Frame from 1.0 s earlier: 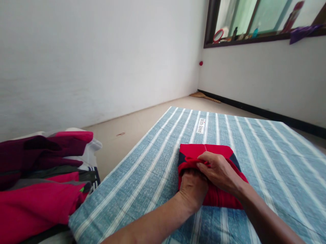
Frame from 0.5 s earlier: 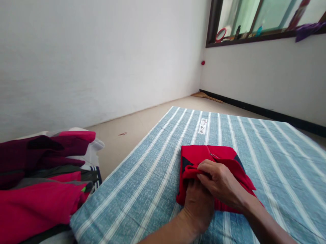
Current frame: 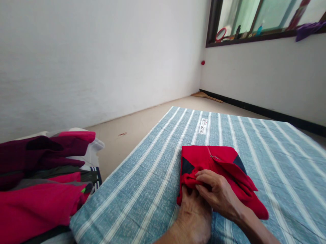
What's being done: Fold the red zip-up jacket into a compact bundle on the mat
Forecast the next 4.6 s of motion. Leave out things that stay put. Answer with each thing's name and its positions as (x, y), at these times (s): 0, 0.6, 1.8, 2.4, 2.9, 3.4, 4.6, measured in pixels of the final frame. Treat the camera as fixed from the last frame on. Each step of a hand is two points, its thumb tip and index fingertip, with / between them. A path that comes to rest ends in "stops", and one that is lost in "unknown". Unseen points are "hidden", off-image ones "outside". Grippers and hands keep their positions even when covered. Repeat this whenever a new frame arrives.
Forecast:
red zip-up jacket: (216, 179) (219, 176) (215, 168) stops
left hand: (207, 202)/(215, 188) (186, 178)/(192, 174) (239, 170)/(241, 172) (235, 164)/(236, 159) (243, 175)/(240, 169) (242, 169)/(244, 162) (252, 184)/(245, 189)

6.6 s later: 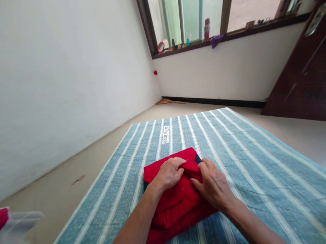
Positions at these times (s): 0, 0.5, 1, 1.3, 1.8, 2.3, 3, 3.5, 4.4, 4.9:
left hand: (182, 170)/(189, 167) (179, 164)/(185, 159) (185, 172)/(188, 171) (183, 176)/(187, 168) (171, 214)/(172, 193) (155, 185)/(158, 193) (157, 183)/(158, 181) (168, 213)/(164, 199) (153, 219)/(161, 215) (149, 218)/(159, 219)
right hand: (195, 178)/(198, 174) (206, 184)/(199, 184) (209, 188)/(198, 177) (203, 184)/(196, 173) (183, 179)/(173, 173) (176, 175)/(171, 173) (167, 172)/(172, 176) (169, 169)/(171, 173) (167, 171)/(171, 171) (164, 188)/(160, 183)

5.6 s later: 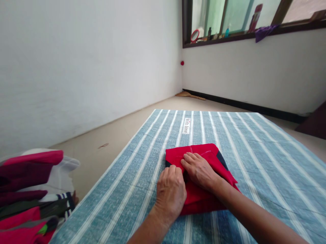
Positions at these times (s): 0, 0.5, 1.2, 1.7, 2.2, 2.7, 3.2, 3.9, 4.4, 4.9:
red zip-up jacket: (197, 178) (199, 176) (200, 176) (201, 179) (202, 181) (202, 180) (203, 180) (204, 180) (207, 186) (205, 183)
left hand: (176, 179)/(181, 179) (183, 180)/(190, 165) (188, 171)/(193, 159) (193, 169)/(190, 160) (193, 172)/(190, 162) (185, 169)/(188, 165) (188, 170)/(190, 164) (188, 170)/(190, 165) (188, 172)/(190, 166) (186, 171)/(189, 166)
right hand: (184, 168)/(182, 167) (198, 168)/(195, 156) (203, 171)/(202, 157) (207, 178)/(205, 159) (206, 182)/(207, 161) (207, 182)/(207, 161) (208, 183)/(209, 162) (207, 183)/(207, 162) (218, 173)/(218, 164) unknown

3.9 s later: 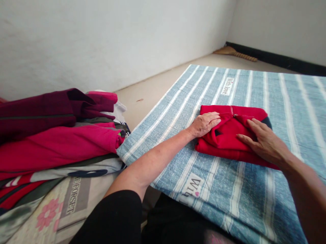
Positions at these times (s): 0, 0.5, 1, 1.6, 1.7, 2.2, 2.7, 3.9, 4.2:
red zip-up jacket: (234, 134) (236, 138) (236, 135) (229, 131) (229, 131) (227, 133) stops
left hand: (220, 122)/(222, 118) (219, 123)/(221, 120) (218, 121)/(221, 119) (207, 112)/(209, 109) (204, 111)/(205, 108) (199, 113)/(196, 109) stops
right hand: (238, 136)/(242, 119) (257, 128)/(258, 123) unknown

